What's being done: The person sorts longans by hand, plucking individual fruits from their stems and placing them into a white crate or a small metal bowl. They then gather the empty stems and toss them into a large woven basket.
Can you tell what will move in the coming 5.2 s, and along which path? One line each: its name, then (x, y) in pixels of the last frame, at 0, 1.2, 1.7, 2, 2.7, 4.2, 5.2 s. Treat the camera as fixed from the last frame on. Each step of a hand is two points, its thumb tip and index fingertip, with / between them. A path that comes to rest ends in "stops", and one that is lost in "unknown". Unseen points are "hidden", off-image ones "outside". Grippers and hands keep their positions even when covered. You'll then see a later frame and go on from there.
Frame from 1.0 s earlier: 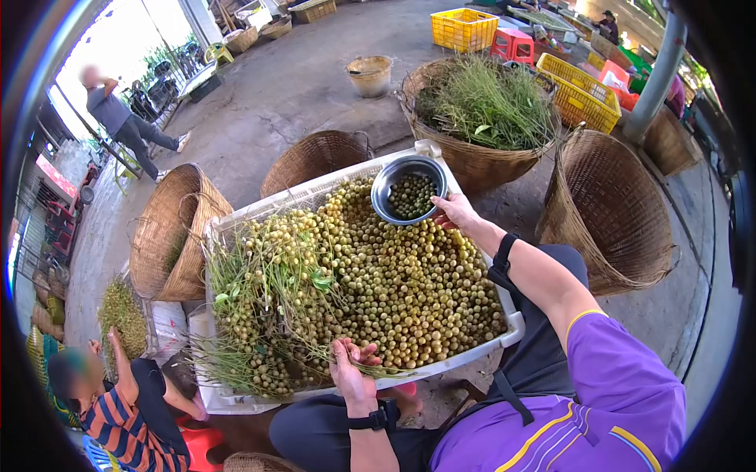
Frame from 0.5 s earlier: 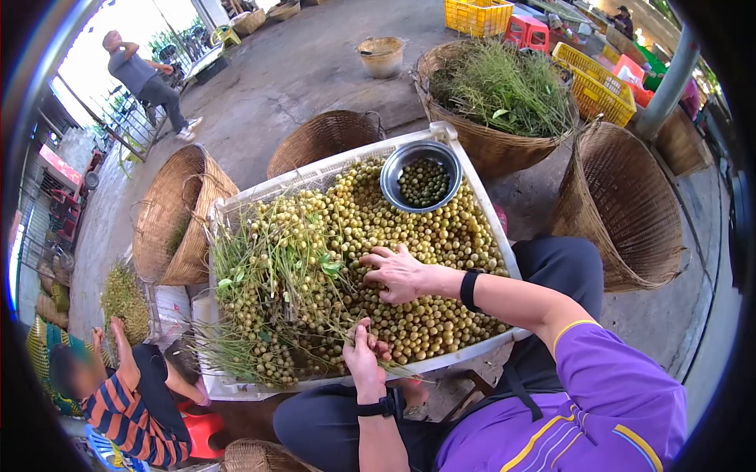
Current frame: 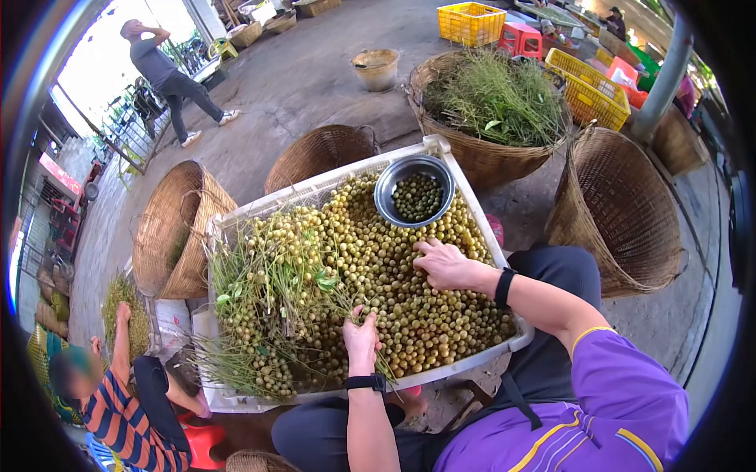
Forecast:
small bunch of thin green longan stems: (361, 326) (345, 284) (339, 286) (330, 296) (393, 344) (354, 308) (326, 354)
left hand: (371, 312)/(366, 308) (360, 282)/(347, 279) (349, 282)/(344, 285) (346, 288)/(343, 289) (407, 334)/(407, 339) (367, 309)/(359, 305) (323, 327)/(325, 322)
right hand: (431, 274)/(422, 268) (405, 283)/(409, 281) (414, 279)/(418, 281) (434, 403)/(424, 404) (414, 346)/(409, 338) (389, 287)/(380, 266) (452, 362)/(446, 340)

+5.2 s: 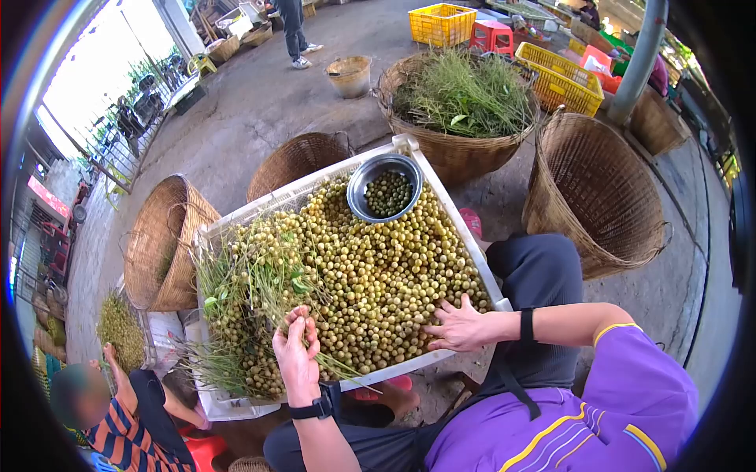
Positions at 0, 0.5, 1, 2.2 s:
small bunch of thin green longan stems: (305, 343) (325, 383) (347, 366) (371, 333)
left hand: (300, 317)/(302, 312) (312, 363)/(318, 365) (338, 342)/(348, 356) (376, 319)/(382, 329)
right hand: (431, 348)/(425, 328) (399, 290)/(398, 276) (375, 254)/(378, 248) (389, 315)/(391, 314)

